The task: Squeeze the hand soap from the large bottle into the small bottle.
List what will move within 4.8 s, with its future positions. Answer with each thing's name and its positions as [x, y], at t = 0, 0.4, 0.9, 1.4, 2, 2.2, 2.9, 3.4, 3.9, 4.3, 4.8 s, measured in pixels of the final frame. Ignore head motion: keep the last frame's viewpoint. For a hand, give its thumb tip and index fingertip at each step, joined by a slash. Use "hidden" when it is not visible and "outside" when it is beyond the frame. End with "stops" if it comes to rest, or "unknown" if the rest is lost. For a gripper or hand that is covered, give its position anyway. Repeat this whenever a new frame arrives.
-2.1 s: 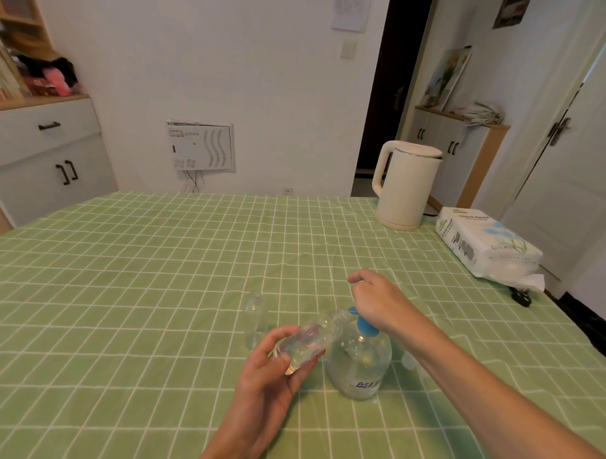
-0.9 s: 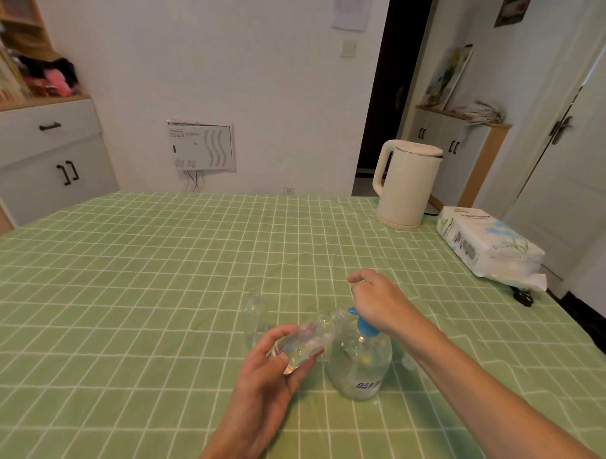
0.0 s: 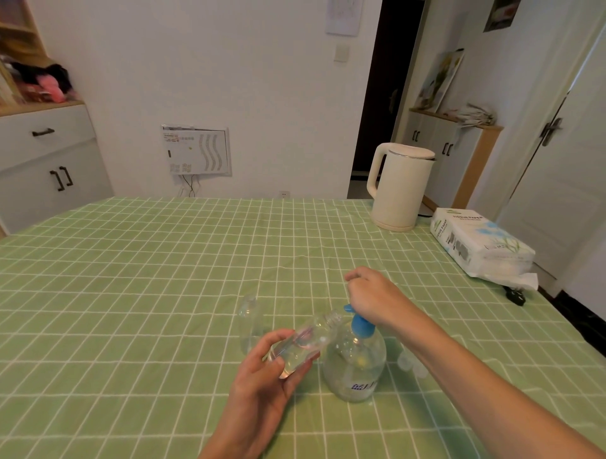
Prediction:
right hand: [355, 285]/[338, 280] [352, 289]/[337, 281] [353, 286]/[338, 280] [355, 284]/[340, 280] [354, 284]/[340, 280] [353, 285]/[338, 281] [353, 289]/[336, 281] [355, 285]/[341, 279] [354, 287]/[340, 281] [353, 291]/[336, 285] [351, 279]/[352, 258]

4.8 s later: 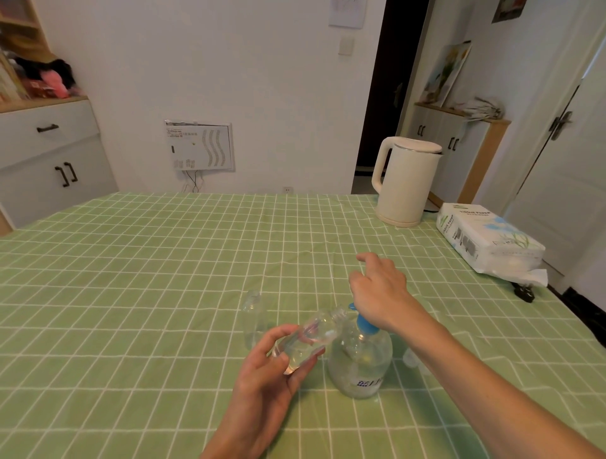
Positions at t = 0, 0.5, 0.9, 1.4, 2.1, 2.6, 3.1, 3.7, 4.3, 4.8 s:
right hand: [357, 275]/[357, 254] [359, 274]/[364, 243] [359, 281]/[359, 254] [358, 283]/[354, 261] [359, 281]/[354, 262] [359, 281]/[352, 262] [359, 274]/[357, 255] [361, 275]/[357, 257] stops

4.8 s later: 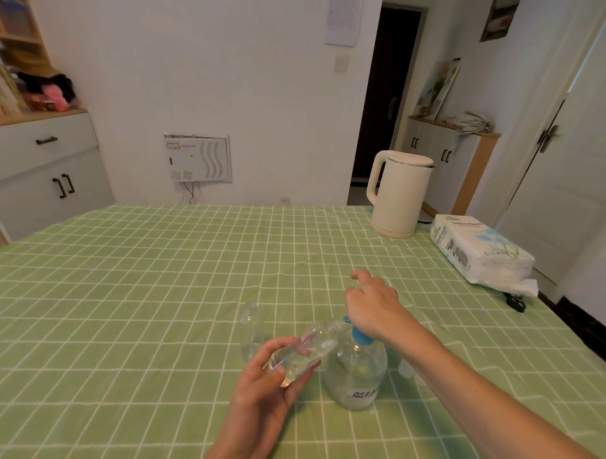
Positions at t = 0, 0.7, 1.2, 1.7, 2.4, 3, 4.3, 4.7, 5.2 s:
left hand: [303, 374]/[303, 347] [296, 373]/[303, 343] [293, 369]/[301, 342] [292, 368]/[301, 341] [294, 369]/[301, 343] [295, 371]/[303, 344] [302, 375]/[305, 345] stops

